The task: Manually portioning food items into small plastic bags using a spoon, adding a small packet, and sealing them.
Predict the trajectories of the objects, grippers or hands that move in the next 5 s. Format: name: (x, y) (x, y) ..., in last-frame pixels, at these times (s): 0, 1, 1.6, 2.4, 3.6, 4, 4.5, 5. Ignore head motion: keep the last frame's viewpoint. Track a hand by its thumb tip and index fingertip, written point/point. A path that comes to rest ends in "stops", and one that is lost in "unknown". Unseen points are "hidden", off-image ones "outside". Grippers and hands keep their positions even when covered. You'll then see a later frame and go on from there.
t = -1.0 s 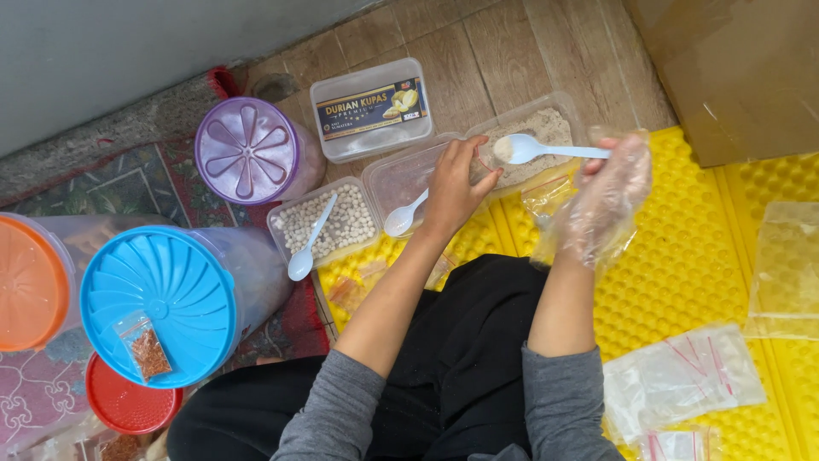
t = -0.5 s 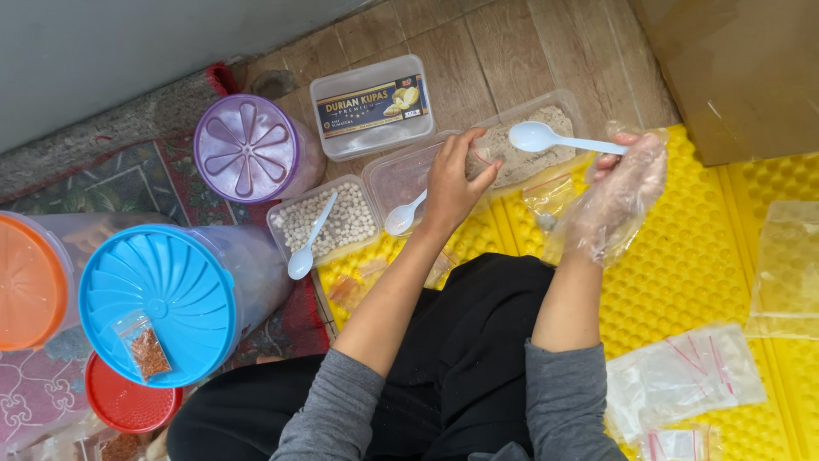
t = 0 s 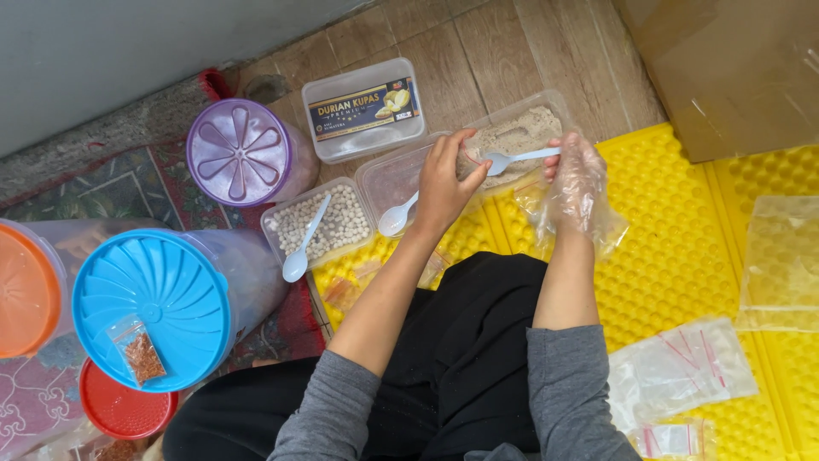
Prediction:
pale blue plastic spoon: (521, 158) (545, 142) (535, 150) stops
small clear zip bag of beige powder: (471, 160) (474, 158) (498, 178) (531, 197) outside outside outside outside
left hand: (490, 166)/(475, 131) (497, 166)/(480, 130) (521, 187)/(507, 170) (543, 220)/(547, 202) outside outside outside outside
right hand: (572, 137)/(551, 142) (633, 151)/(601, 149) (589, 173)/(613, 167) (559, 221)/(577, 212) outside outside outside outside

